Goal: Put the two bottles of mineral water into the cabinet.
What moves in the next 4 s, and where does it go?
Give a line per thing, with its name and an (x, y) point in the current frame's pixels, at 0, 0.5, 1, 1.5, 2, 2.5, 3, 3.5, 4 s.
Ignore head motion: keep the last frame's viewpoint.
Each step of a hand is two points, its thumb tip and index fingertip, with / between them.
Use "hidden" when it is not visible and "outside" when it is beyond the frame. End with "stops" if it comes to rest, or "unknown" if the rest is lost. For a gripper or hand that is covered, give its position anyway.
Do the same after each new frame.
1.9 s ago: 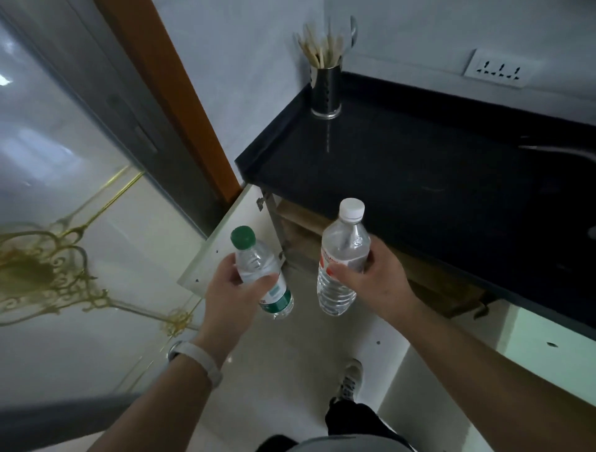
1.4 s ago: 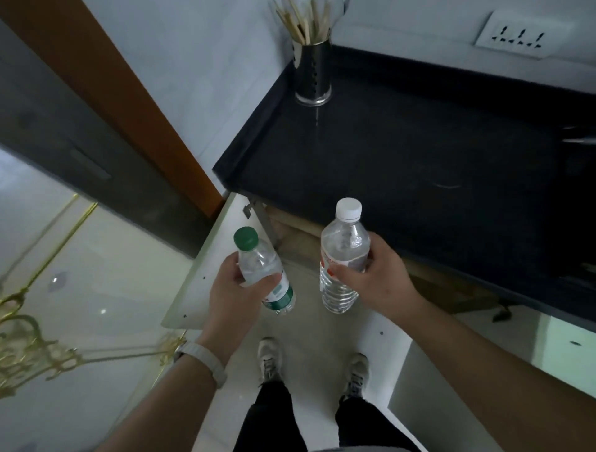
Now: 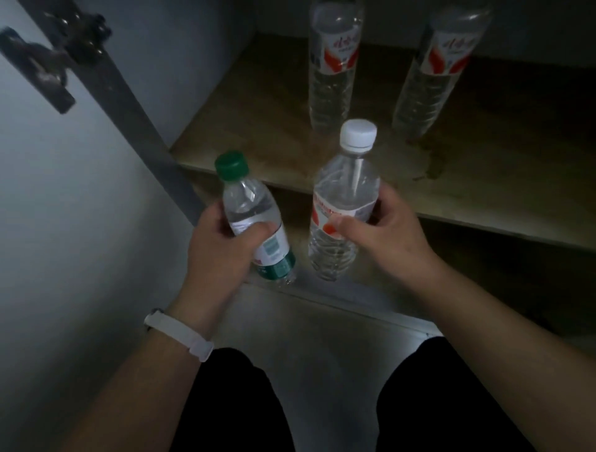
green-capped water bottle: (256, 220) (237, 81) (258, 73) (264, 69) (265, 70) hidden hidden hidden hidden
red-label water bottle: (342, 202) (373, 94) (376, 83) (383, 82) (384, 80) hidden hidden hidden hidden
left hand: (271, 222)/(256, 201) (261, 67)/(240, 41) (281, 47)/(257, 27) (281, 121)/(257, 74) (306, 214)/(297, 184) (279, 239)/(257, 185) unknown
right hand: (330, 222)/(340, 182) (362, 89)/(375, 55) (364, 77)/(378, 37) (362, 126)/(387, 82) (372, 207)/(381, 179) (558, 245)/(487, 193) unknown

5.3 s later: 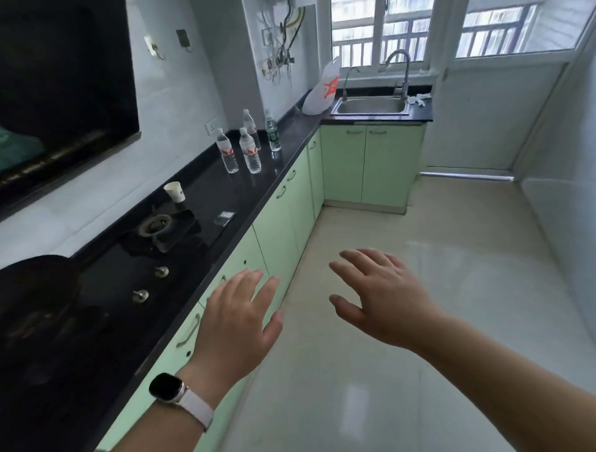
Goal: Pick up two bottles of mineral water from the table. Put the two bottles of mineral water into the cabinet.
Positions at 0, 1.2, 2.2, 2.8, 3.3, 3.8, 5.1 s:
red-label water bottle: (250, 151) (250, 151) (250, 151) (250, 151) (249, 151) (249, 151) (327, 186)
white-capped water bottle with dark green label: (273, 132) (273, 132) (273, 132) (273, 132) (273, 132) (271, 132) (297, 161)
left hand: (276, 310)/(269, 282) (278, 155)/(275, 147) (291, 126)/(283, 124) (257, 138)/(244, 137) (256, 144)/(240, 143) (254, 142)/(243, 144) (327, 171)/(325, 178)
right hand: (335, 298)/(339, 271) (311, 149)/(316, 142) (315, 114)/(312, 113) (289, 115)/(287, 113) (276, 125)/(277, 119) (272, 127)/(267, 123) (308, 155)/(294, 151)

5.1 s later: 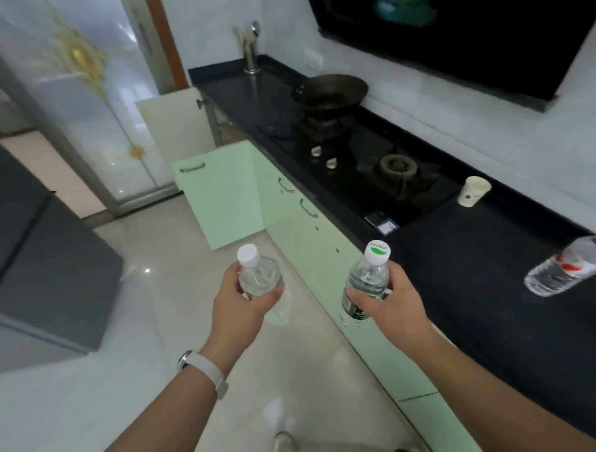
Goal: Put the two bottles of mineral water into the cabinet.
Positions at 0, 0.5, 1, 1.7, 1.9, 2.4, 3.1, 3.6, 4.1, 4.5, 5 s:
red-label water bottle: (264, 284) (103, 305) (78, 250) (48, 176) (44, 166) (28, 139) (100, 97) (140, 87) (160, 82) (170, 86) (196, 121)
white-capped water bottle with dark green label: (365, 283) (208, 255) (163, 209) (125, 143) (106, 135) (79, 112) (142, 91) (173, 84) (175, 80) (182, 86) (205, 121)
left hand: (279, 291)/(254, 264) (118, 306)/(84, 291) (91, 246)/(63, 235) (59, 172)/(36, 164) (53, 164)/(36, 155) (34, 134)/(26, 130) (108, 97)/(102, 90) (143, 89)/(143, 82) (160, 83)/(166, 78) (171, 88)/(178, 83) (197, 124)/(201, 119)
right hand: (350, 295)/(368, 267) (190, 267)/(201, 240) (150, 215)/(156, 195) (112, 144)/(122, 132) (93, 136)/(105, 124) (65, 112)/(81, 103) (133, 90)/(145, 85) (166, 85)/(178, 82) (170, 81)/(182, 81) (178, 86)/(190, 88) (202, 124)/(209, 122)

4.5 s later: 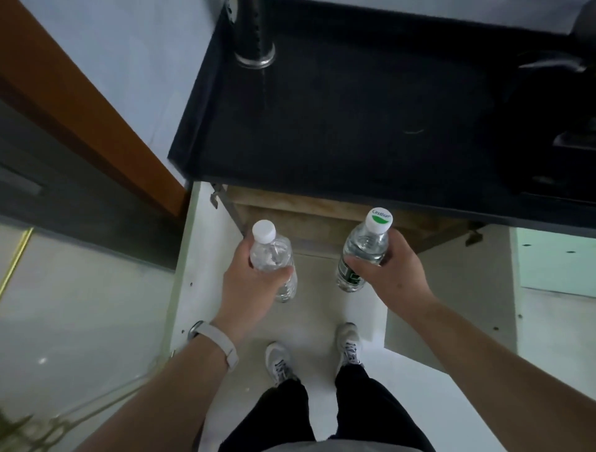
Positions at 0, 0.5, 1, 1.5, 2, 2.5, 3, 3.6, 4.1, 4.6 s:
red-label water bottle: (273, 262) (288, 251) (296, 237) (302, 207) (303, 194) (301, 191) (302, 193) hidden hidden hidden
white-capped water bottle with dark green label: (363, 251) (337, 245) (341, 229) (358, 204) (353, 194) (350, 193) (351, 197) hidden hidden hidden
left hand: (290, 268)/(266, 236) (299, 255)/(284, 238) (304, 238)/(293, 224) (310, 205)/(295, 190) (312, 189)/(299, 176) (306, 193)/(294, 177) (313, 238)/(308, 222) (343, 262)/(332, 244) (425, 264)/(432, 224) outside
right hand: (349, 259)/(367, 234) (327, 251)/(340, 237) (333, 230)/(342, 217) (351, 200)/(362, 185) (346, 186)/(357, 171) (348, 192)/(359, 176) (346, 225)/(350, 210) (386, 253)/(383, 232) (497, 284)/(494, 233) outside

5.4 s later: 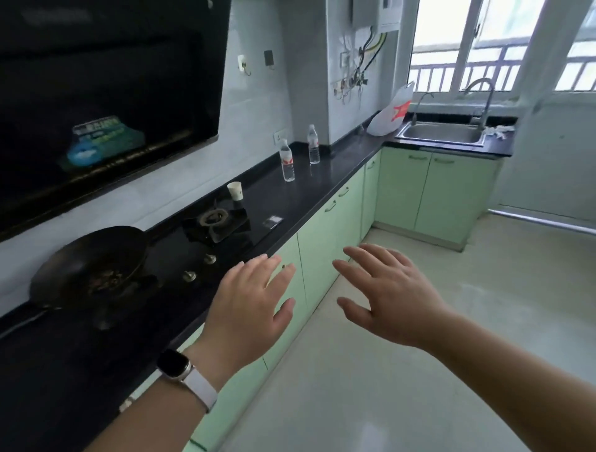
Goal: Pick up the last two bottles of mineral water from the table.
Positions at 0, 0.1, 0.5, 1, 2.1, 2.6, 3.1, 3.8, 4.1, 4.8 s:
left hand: (288, 299)/(285, 268) (308, 286)/(306, 256) (339, 236)/(338, 213) (308, 185)/(307, 171) (343, 135)/(340, 128) (337, 137)/(332, 131) (311, 138)/(305, 136) (295, 150)/(282, 151) (293, 152)/(283, 153) (299, 152)/(290, 151)
right hand: (342, 300)/(341, 268) (361, 286)/(361, 254) (387, 237)/(390, 213) (340, 178)/(346, 163) (370, 133)/(369, 126) (363, 131)/(361, 125) (334, 125)/(333, 121) (318, 131)/(319, 128) (314, 137)/(312, 134) (311, 140)/(306, 137)

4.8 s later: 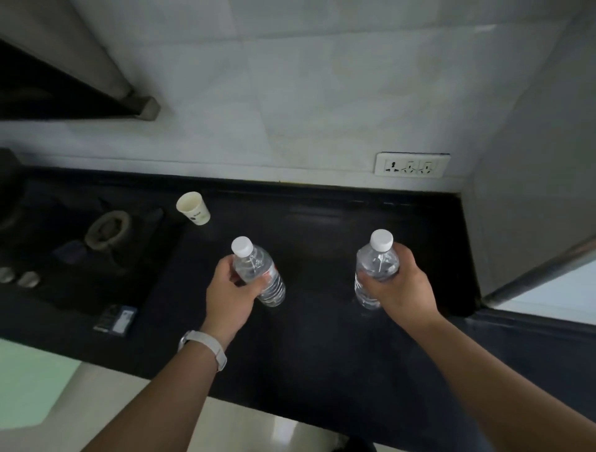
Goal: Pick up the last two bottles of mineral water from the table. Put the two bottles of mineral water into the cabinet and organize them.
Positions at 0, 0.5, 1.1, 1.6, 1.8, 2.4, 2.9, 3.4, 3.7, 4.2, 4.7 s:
red-label water bottle: (258, 272) (75, 371) outside outside outside outside outside outside outside outside outside
red-label water bottle: (375, 270) (197, 323) outside outside outside outside outside outside outside outside outside
left hand: (270, 278)/(249, 257) (71, 384)/(32, 369) outside outside outside outside outside outside outside outside outside
right hand: (361, 274)/(384, 247) (157, 347)/(176, 310) outside outside outside outside outside outside outside outside outside

